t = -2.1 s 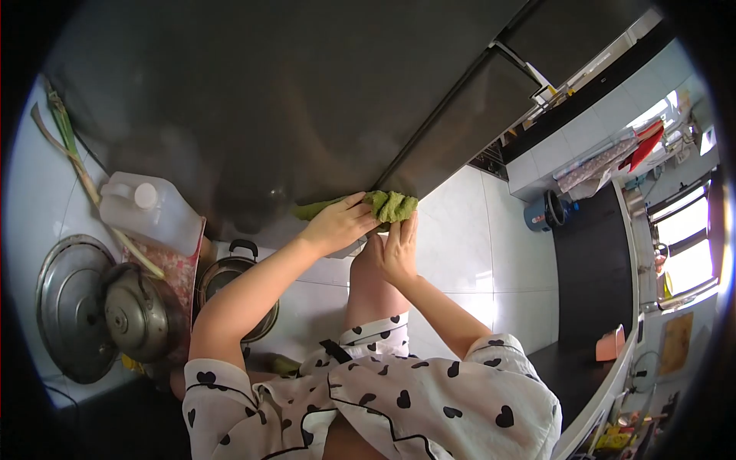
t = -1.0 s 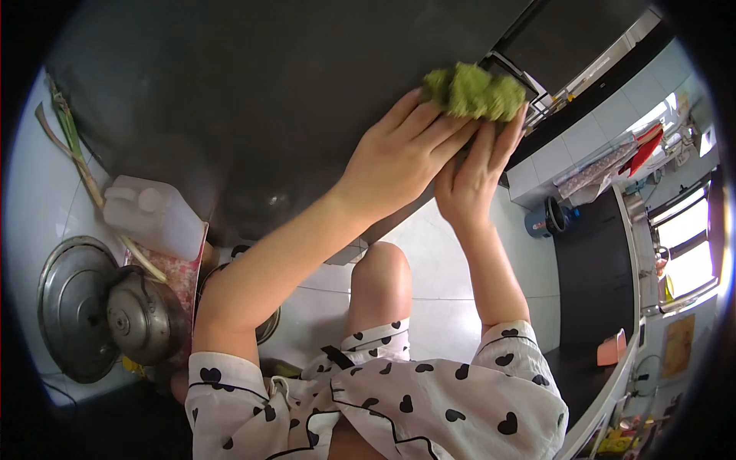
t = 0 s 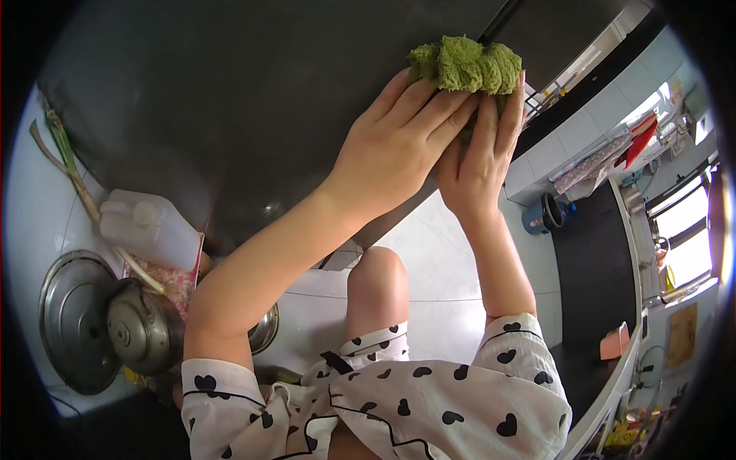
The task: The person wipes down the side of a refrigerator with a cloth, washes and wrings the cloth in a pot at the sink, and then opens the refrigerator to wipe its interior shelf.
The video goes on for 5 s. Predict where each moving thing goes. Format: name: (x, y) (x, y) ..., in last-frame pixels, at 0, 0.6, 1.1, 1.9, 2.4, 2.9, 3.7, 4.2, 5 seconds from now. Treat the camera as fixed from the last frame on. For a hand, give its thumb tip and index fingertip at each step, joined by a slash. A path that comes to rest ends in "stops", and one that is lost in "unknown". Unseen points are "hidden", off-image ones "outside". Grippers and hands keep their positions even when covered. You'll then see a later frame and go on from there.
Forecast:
green cleaning cloth: (465, 67) (335, 221) (265, 174) (214, 77) (197, 222) (160, 77) (170, 210) (119, 169) (279, 206)
left hand: (438, 134)/(467, 104) (335, 239)/(343, 220) (308, 198)/(281, 171) (273, 127)/(243, 85) (247, 203)/(209, 203) (225, 116)/(188, 77) (216, 179)/(175, 187) (143, 68)/(95, 64) (316, 230)/(298, 209)
right hand: (457, 129)/(481, 90) (343, 247)/(349, 224) (288, 207)/(276, 183) (250, 126)/(234, 86) (223, 231)/(199, 218) (213, 113)/(180, 70) (205, 213)/(184, 204) (114, 77)/(80, 60) (316, 228)/(297, 211)

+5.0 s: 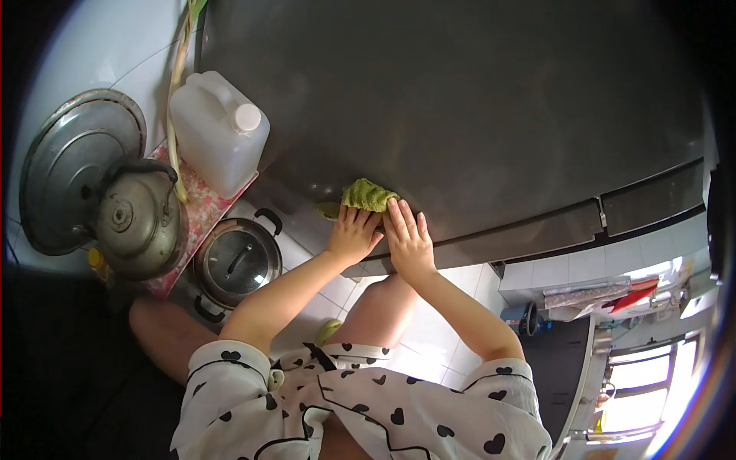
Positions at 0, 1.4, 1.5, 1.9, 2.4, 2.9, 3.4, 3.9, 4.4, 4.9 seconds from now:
green cleaning cloth: (366, 197) (451, 122) (426, 142) (461, 100) (447, 135) (407, 123) (297, 170) (426, 197) (326, 213) (372, 169)
left hand: (381, 235)/(377, 209) (445, 180)/(458, 146) (425, 196)/(435, 162) (462, 171)/(473, 126) (446, 185)/(467, 151) (426, 176)/(422, 132) (353, 196)/(323, 169) (441, 238)/(441, 202) (365, 240)/(345, 214) (404, 210)/(386, 175)
right hand: (392, 235)/(387, 212) (453, 181)/(463, 147) (431, 196)/(440, 166) (471, 171)/(480, 128) (453, 199)/(465, 163) (427, 186)/(427, 152) (333, 207)/(314, 179) (434, 235)/(443, 209) (356, 246)/(341, 222) (395, 216)/(393, 186)

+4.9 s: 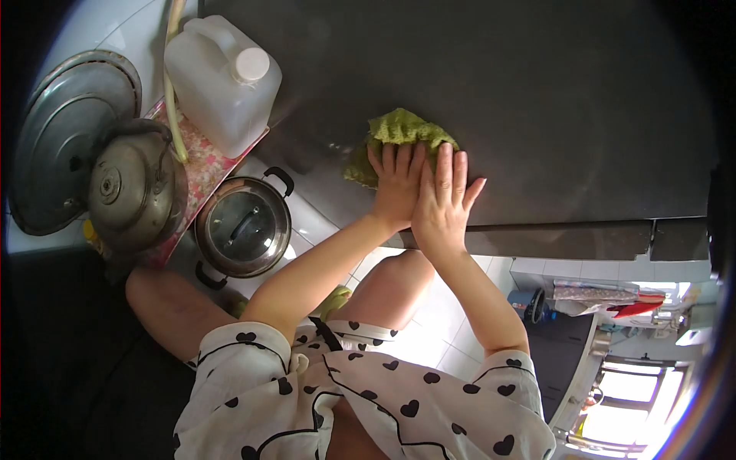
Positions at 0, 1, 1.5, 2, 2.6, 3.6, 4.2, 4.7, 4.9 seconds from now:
green cleaning cloth: (404, 133) (466, 164) (309, 102) (275, 140) (414, 192) (415, 211) (539, 193) (502, 225) (589, 219)
left hand: (434, 185)/(419, 143) (474, 220)/(487, 181) (361, 142)/(337, 109) (330, 142)/(301, 124) (439, 238)/(438, 203) (406, 231)/(427, 226) (517, 233)/(555, 226) (488, 253)/(520, 253) (565, 250)/(600, 259)
right hand: (426, 192)/(428, 157) (473, 223)/(487, 191) (345, 155)/(333, 117) (298, 162)/(285, 141) (435, 237)/(436, 206) (402, 252)/(426, 232) (504, 243)/(536, 221) (466, 257)/(503, 244) (543, 250)/(581, 245)

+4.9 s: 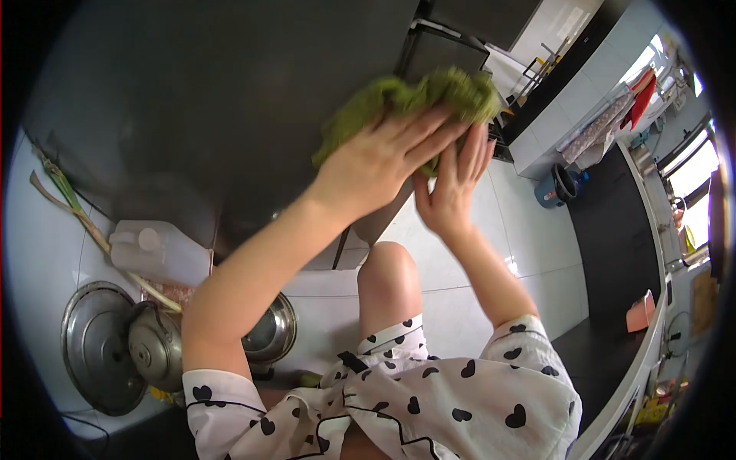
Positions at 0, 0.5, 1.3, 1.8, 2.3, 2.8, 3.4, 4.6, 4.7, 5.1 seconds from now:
green cleaning cloth: (416, 101) (365, 193) (340, 242) (367, 212) (346, 249) (339, 250) (354, 204) (310, 166) (287, 142) (287, 201)
left hand: (415, 156)/(460, 123) (369, 222)/(398, 205) (332, 261)/(353, 248) (365, 235)/(390, 221) (341, 264)/(358, 254) (332, 270)/(351, 256) (350, 229)/(377, 219) (341, 196)/(340, 172) (333, 172)/(333, 143) (319, 214)/(302, 197)
right hand: (416, 171)/(443, 128) (371, 235)/(390, 206) (336, 286)/(351, 254) (367, 251)/(386, 220) (344, 285)/(355, 257) (339, 288)/(349, 258) (359, 245)/(375, 215) (346, 205)/(331, 179) (341, 186)/(324, 152) (325, 224)/(302, 208)

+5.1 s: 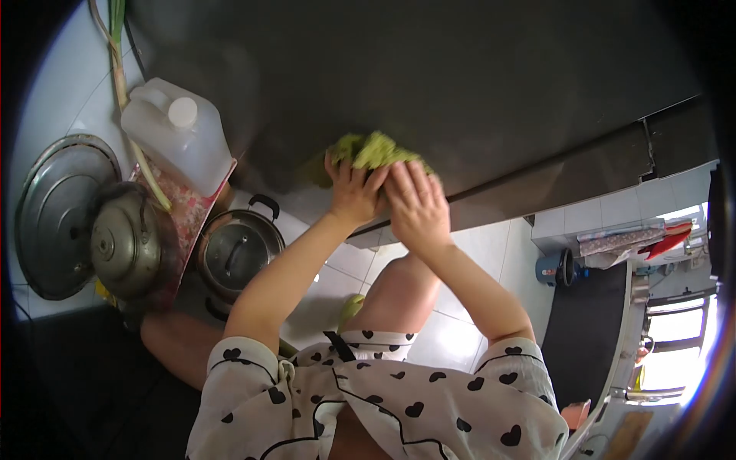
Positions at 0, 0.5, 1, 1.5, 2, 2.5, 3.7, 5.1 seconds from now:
green cleaning cloth: (370, 155) (352, 173) (465, 101) (505, 33) (635, 85) (699, 143) hidden hidden
left hand: (391, 187)/(391, 161) (383, 203)/(377, 177) (517, 182)/(549, 114) (568, 126)/(587, 61) (607, 185)/(601, 147) unknown
right hand: (398, 201)/(386, 173) (387, 214)/(375, 190) (498, 197)/(529, 121) (568, 140)/(574, 68) (661, 196)/(657, 159) unknown

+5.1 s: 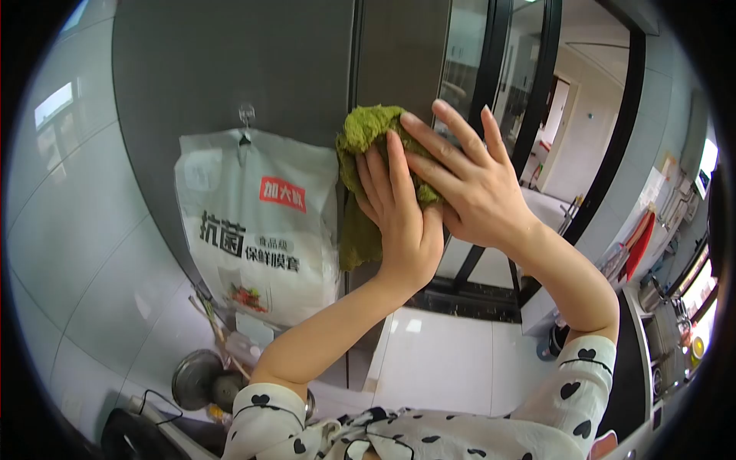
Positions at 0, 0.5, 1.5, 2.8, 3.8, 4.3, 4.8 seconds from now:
green cleaning cloth: (377, 149) outside hidden outside outside outside outside
left hand: (426, 197)/(391, 138) (449, 34)/outside unknown
right hand: (438, 194)/(406, 152) (464, 28)/outside unknown

